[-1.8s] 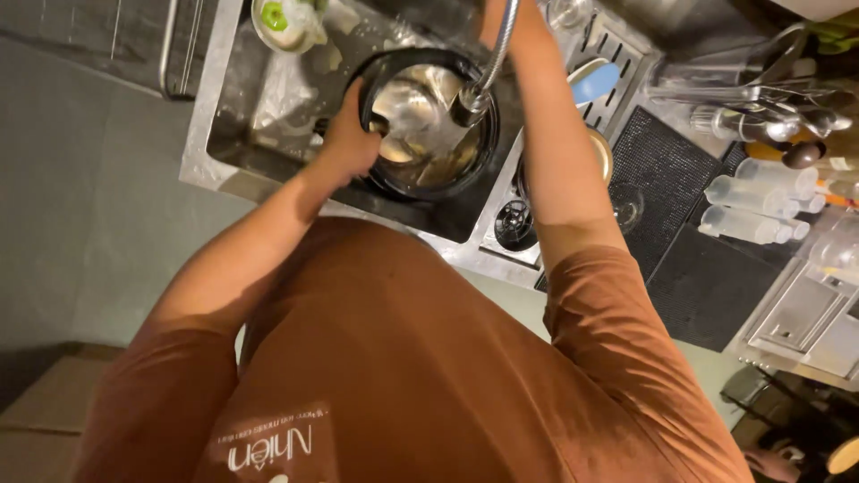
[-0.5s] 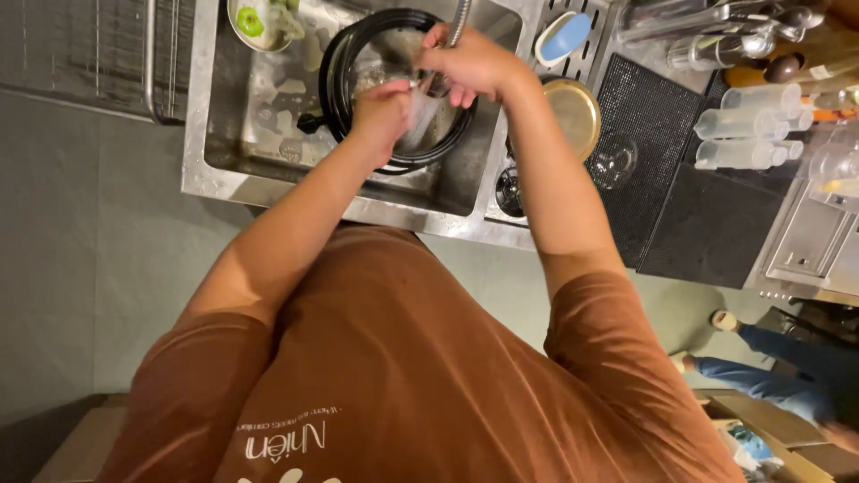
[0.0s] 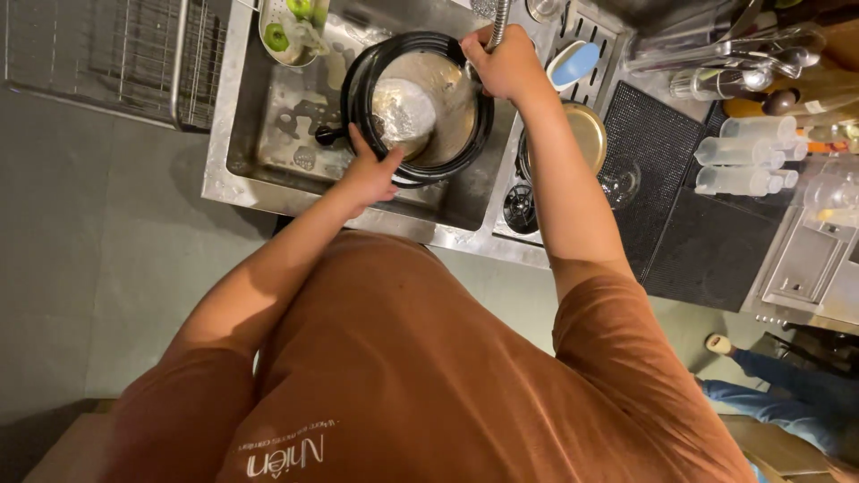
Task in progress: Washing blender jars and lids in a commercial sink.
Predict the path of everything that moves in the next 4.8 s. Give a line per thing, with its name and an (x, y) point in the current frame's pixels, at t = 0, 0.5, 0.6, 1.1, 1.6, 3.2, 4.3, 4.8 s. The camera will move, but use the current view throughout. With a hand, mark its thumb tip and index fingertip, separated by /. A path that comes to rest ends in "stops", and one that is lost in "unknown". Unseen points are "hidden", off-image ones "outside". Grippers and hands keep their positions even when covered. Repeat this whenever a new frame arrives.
steel drink dispenser urn with black rim: (417, 107) (427, 93) (429, 91) (438, 99) (432, 107) (460, 235) (472, 266) (473, 270)
flexible chrome faucet with spray head: (483, 64) (492, 82) (490, 100) (470, 59) (571, 101) stops
left hand: (398, 146)/(347, 122) (418, 125)/(362, 110) (417, 128)/(362, 111) (419, 144)/(371, 115) (405, 145)/(354, 124) unknown
right hand: (465, 46)/(468, 52) (472, 58)/(478, 56) (471, 77)/(473, 80) (447, 48)/(440, 47) (482, 117)/(504, 104) (481, 251)/(482, 249) (478, 278)/(483, 266) (478, 280)/(482, 273)

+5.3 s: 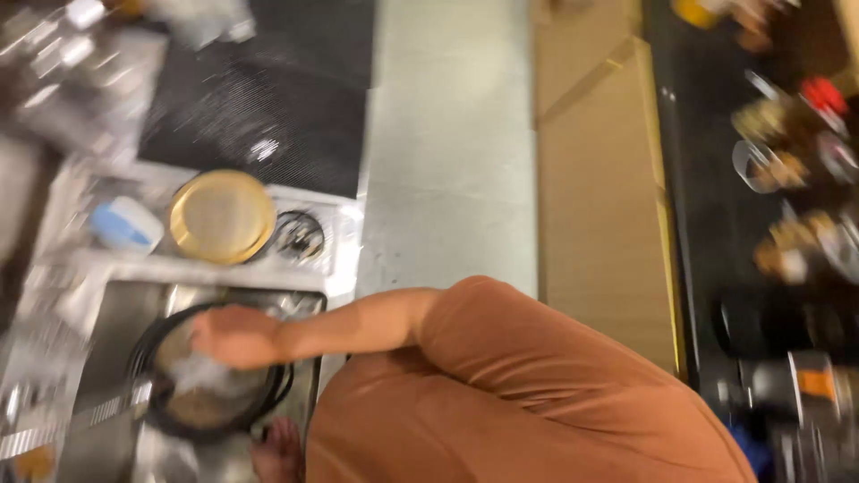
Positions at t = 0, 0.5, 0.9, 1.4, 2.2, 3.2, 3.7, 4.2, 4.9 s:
steel drink dispenser urn with black rim: (208, 372) (25, 342) (25, 342) (25, 342) (23, 323) (83, 275) (14, 431) outside outside
left hand: (242, 434)/(271, 410) (99, 385)/(125, 366) (46, 396)/(62, 365) (45, 402)/(49, 384) (1, 413)/(14, 410) (80, 356)/(61, 363) (82, 477)/outside outside outside
right hand: (219, 354)/(208, 346) (71, 277)/(52, 285) unknown

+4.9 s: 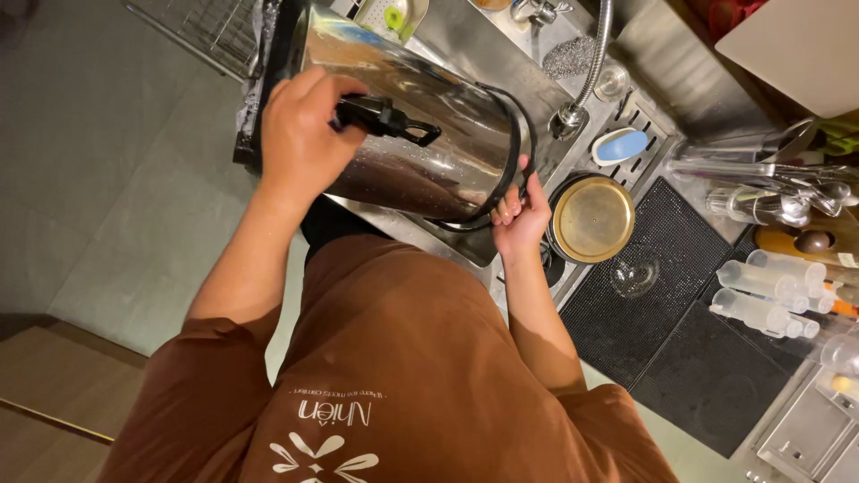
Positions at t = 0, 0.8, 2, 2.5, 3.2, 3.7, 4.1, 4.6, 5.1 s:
steel drink dispenser urn with black rim: (389, 127) (451, 102) (500, 132) (507, 126) (509, 123) (505, 123) stops
flexible chrome faucet with spray head: (568, 121) hidden (593, 94) (556, 108) (560, 107) (506, 100) (572, 112) (516, 102) (571, 105)
left hand: (361, 115)/(358, 93) (354, 50)/(327, 19) (441, 129)/(439, 91) (457, 129)/(435, 98) (459, 126)/(440, 81) (457, 124)/(447, 79) (456, 126)/(452, 75) stops
right hand: (535, 175)/(522, 157) (670, 153)/(646, 118) (671, 71)/(645, 64) unknown

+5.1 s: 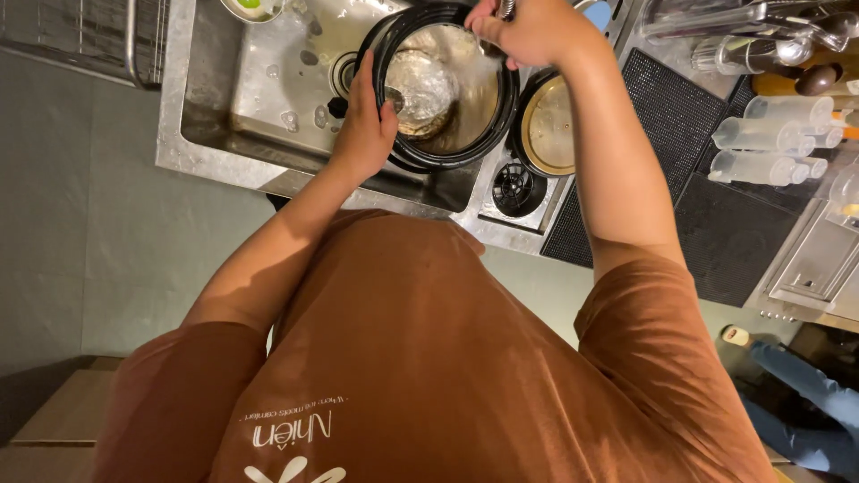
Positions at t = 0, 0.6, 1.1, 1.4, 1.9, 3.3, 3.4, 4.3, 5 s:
steel drink dispenser urn with black rim: (438, 87) (434, 87) (430, 89) (419, 78) (427, 85) (429, 127) (434, 128) (450, 138) (439, 132)
flexible chrome faucet with spray head: (494, 39) (484, 44) (484, 44) (484, 44) (484, 44) (484, 44) (484, 44) (484, 44) (560, 53)
left hand: (390, 104)/(364, 53) (386, 106)/(361, 56) (381, 119)/(348, 56) (370, 106)/(340, 42) (371, 109)/(350, 44) (331, 113)/(328, 126) (330, 123)/(334, 135) (325, 126)/(323, 144) (355, 138)/(363, 145)
right hand: (476, 21)/(477, 22) (486, 92)/(492, 71) (484, 112)/(497, 99) (478, 107)/(485, 102) (481, 113)/(490, 118) (421, 154)/(427, 136) (439, 133)/(436, 124) unknown

